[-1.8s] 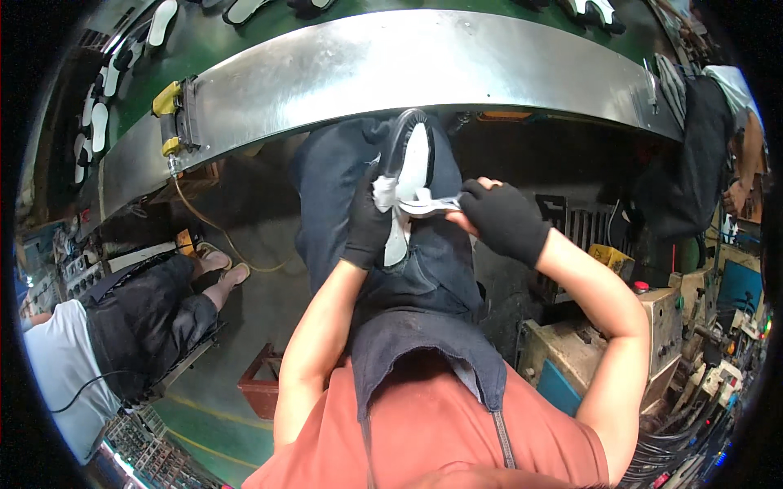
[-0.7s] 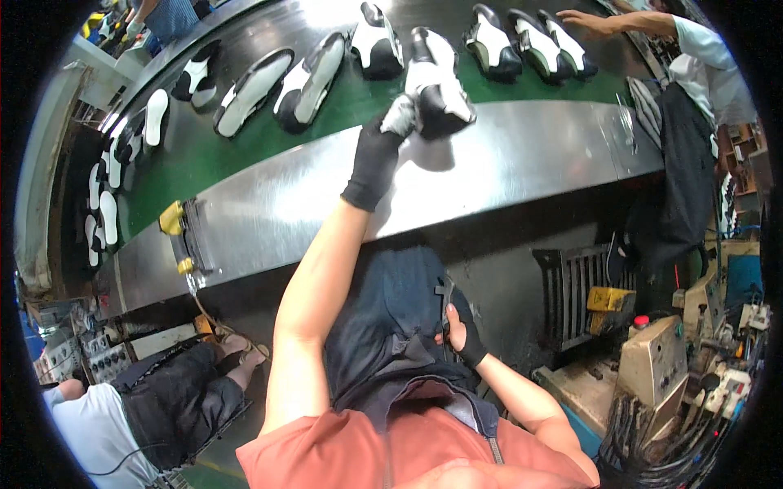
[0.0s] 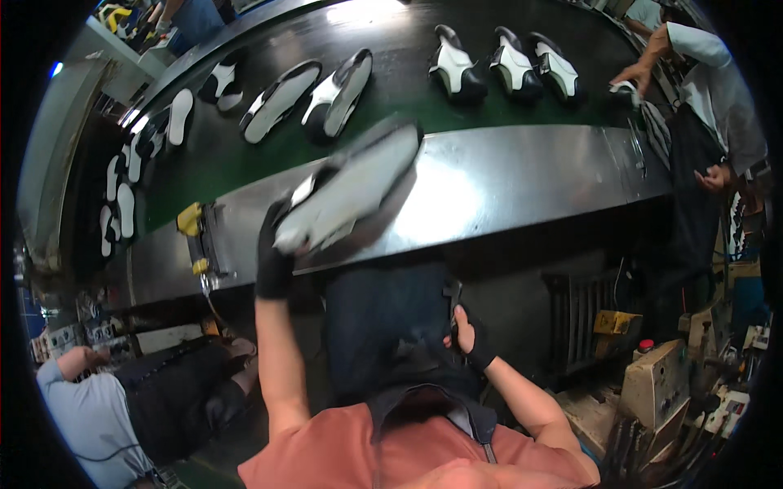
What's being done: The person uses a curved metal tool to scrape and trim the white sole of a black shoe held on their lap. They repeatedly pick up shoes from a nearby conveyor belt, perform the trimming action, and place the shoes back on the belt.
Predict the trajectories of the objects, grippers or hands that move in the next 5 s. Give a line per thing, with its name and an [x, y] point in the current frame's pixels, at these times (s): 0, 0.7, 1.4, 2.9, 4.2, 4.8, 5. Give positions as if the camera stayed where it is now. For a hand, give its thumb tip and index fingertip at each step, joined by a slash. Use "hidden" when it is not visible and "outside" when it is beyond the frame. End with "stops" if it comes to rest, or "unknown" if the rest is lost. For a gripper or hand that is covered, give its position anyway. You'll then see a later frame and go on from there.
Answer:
curved metal lasting pliers: [455, 308] [417, 358] [413, 339] [410, 327] [418, 363] [418, 369] [419, 362]
black and white shoe: [352, 187] [387, 361] [385, 351] [391, 347] [395, 346] [400, 330] [402, 342]
left hand: [313, 221]/[302, 190] [370, 320]/[393, 312] [373, 307]/[398, 302] [380, 321]/[374, 306] [389, 375]/[379, 351] [404, 351]/[402, 334] [396, 366]/[405, 353]
right hand: [459, 309]/[450, 313] [425, 352]/[410, 363] [418, 352]/[418, 368] [406, 317]/[407, 345] [425, 373]/[432, 373] [431, 383]/[443, 376] [426, 373]/[441, 368]

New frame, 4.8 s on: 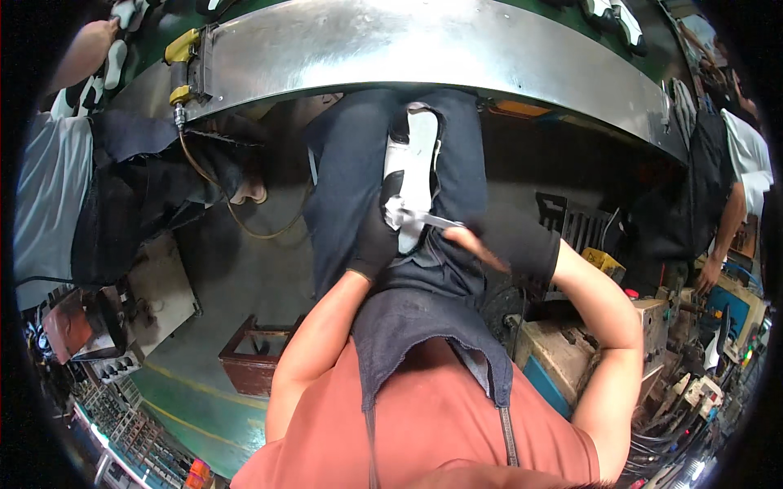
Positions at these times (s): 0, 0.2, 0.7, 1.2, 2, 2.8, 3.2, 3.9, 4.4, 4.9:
curved metal lasting pliers: [434, 221] [434, 216] [450, 235] [467, 213] [446, 211] [444, 184] [440, 184] [442, 185] [433, 229] [451, 176]
black and white shoe: [412, 178] [417, 189] [416, 186] [431, 177] [432, 155] [428, 162] [428, 163] [431, 170] [426, 160] [428, 170]
left hand: [407, 212]/[406, 194] [396, 225]/[407, 215] [404, 254]/[394, 204] [403, 208]/[397, 182] [413, 180]/[402, 154] [436, 202]/[396, 148] [434, 207]/[397, 153] [396, 165]/[413, 148] [416, 166]/[399, 139] [410, 146]/[420, 140]
right hand: [450, 239]/[460, 238] [443, 228]/[456, 231] [471, 249]/[482, 246] [479, 229]/[482, 241] [462, 213]/[474, 218] [451, 194]/[465, 201] [453, 198]/[466, 204] [463, 198]/[483, 204] [456, 238]/[479, 227] [470, 194]/[483, 201]

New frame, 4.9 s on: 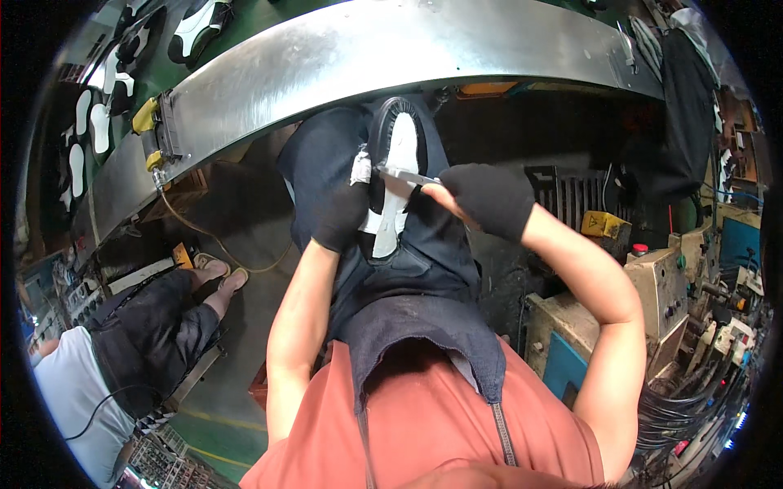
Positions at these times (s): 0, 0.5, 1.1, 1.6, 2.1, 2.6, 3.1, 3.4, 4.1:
curved metal lasting pliers: [412, 178] [410, 186] [460, 199] [443, 196] [437, 188] [446, 189] [385, 184] [377, 185] [394, 168]
black and white shoe: [394, 176] [402, 179] [393, 185] outside outside stops
black and white shoe: hidden hidden hidden outside outside [337, 206] [351, 185] [356, 181] [357, 179]
left hand: [368, 158]/[380, 149] [413, 193]/[383, 150] [409, 210]/[365, 151] outside outside [320, 177]/[316, 153] [313, 121]/[351, 129] [306, 123]/[355, 127] [334, 126]/[357, 123]
right hand: [432, 192]/[452, 195] [425, 204]/[446, 189] [467, 198]/[458, 223] [451, 189]/[430, 212] [443, 171]/[426, 194] [453, 193]/[436, 220] [398, 190]/[375, 212] [396, 187]/[363, 194] [394, 175]/[395, 196]

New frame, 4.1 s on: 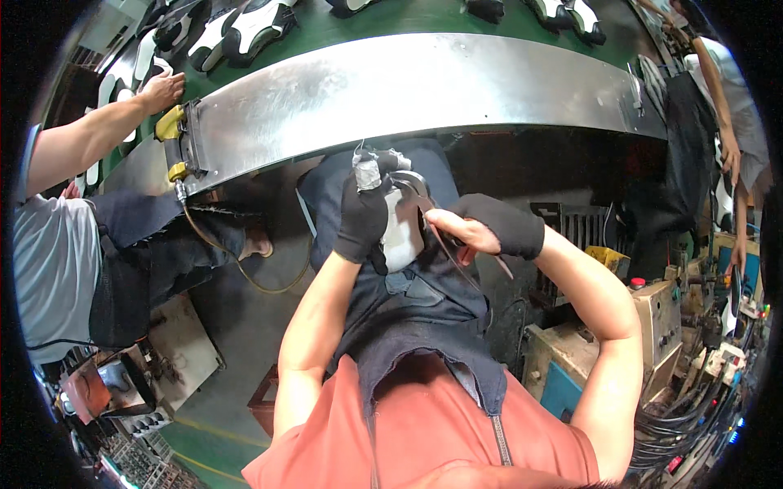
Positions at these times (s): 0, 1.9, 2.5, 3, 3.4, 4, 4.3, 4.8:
curved metal lasting pliers: [427, 208] [424, 312] [435, 207] [437, 237] [421, 255] [439, 257] [448, 256] [436, 241]
black and white shoe: [396, 218] [394, 264] [408, 233] stops
left hand: [376, 165]/[397, 163] [347, 231]/[387, 216] [398, 237]/[380, 212] [386, 266]/[384, 233] [397, 236]/[395, 205] [394, 278]/[381, 254] [401, 254]/[401, 236] [406, 293]/[372, 247]
right hand: [429, 216]/[424, 233] [434, 326]/[433, 313] [440, 203]/[424, 223] [443, 245]/[436, 265] [435, 263]/[439, 272] [452, 270]/[454, 274] [460, 268]/[466, 281] [448, 262]/[457, 267]

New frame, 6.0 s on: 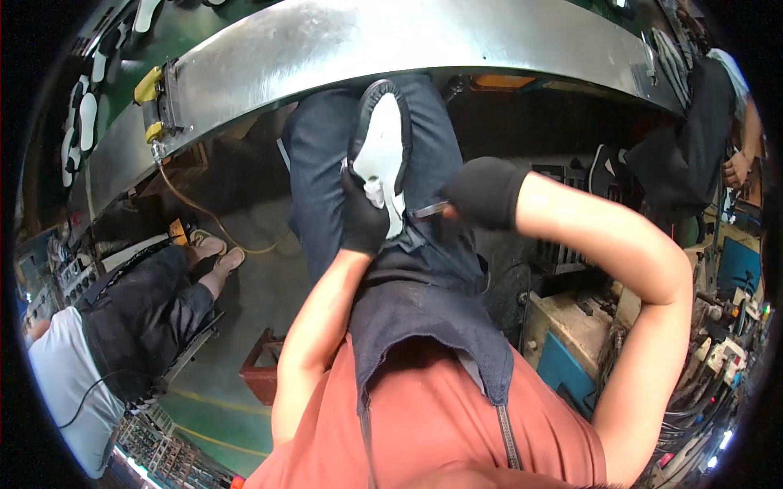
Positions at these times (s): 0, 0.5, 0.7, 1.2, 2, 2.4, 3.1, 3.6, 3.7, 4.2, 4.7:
curved metal lasting pliers: [431, 210] [411, 189] [412, 181] [417, 196] [450, 215] [437, 172] [442, 158] [423, 203] [407, 216] [417, 204] [413, 198]
black and white shoe: [382, 156] [393, 169] [394, 165] [396, 171] [376, 171] outside outside stops
black and white shoe: hidden hidden hidden hidden outside outside outside [363, 188] [370, 183] [374, 178] [377, 178]
left hand: [376, 183]/[353, 162] [353, 152]/[386, 157] [370, 165]/[382, 161] [397, 205]/[385, 155] [387, 179]/[365, 140] outside outside [334, 131]/[354, 134] [332, 122]/[367, 133] [323, 134]/[370, 138] [339, 131]/[375, 132]
right hand: [445, 226]/[452, 214] [419, 194]/[432, 209] [424, 197]/[440, 193] [433, 217]/[451, 208] [453, 221]/[442, 243] [442, 174]/[431, 199] [450, 156]/[437, 163] [440, 225]/[423, 247] [426, 234]/[403, 246] [435, 211]/[406, 224] [429, 203]/[400, 240]

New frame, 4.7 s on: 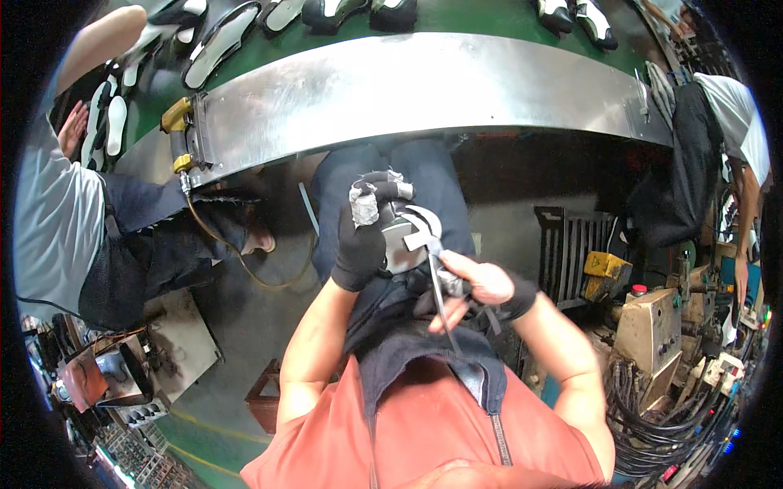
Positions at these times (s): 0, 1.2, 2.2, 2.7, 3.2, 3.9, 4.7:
curved metal lasting pliers: [432, 248] [412, 235] [415, 211] [416, 199] [428, 234] [436, 243] [448, 252]
black and white shoe: [394, 226] [399, 225] [418, 291] [398, 232] [418, 230] [417, 226] [414, 218]
left hand: [376, 191]/[402, 191] [397, 189]/[415, 188] [376, 259]/[392, 240] [378, 210]/[371, 196] [398, 263]/[400, 224] [420, 247]/[388, 214] [417, 261]/[392, 245]
right hand: [446, 252]/[420, 284] [420, 252]/[409, 254] [437, 337]/[432, 314] [424, 207]/[424, 233] [444, 245]/[453, 253] [449, 260]/[452, 259] [463, 270]/[467, 269]

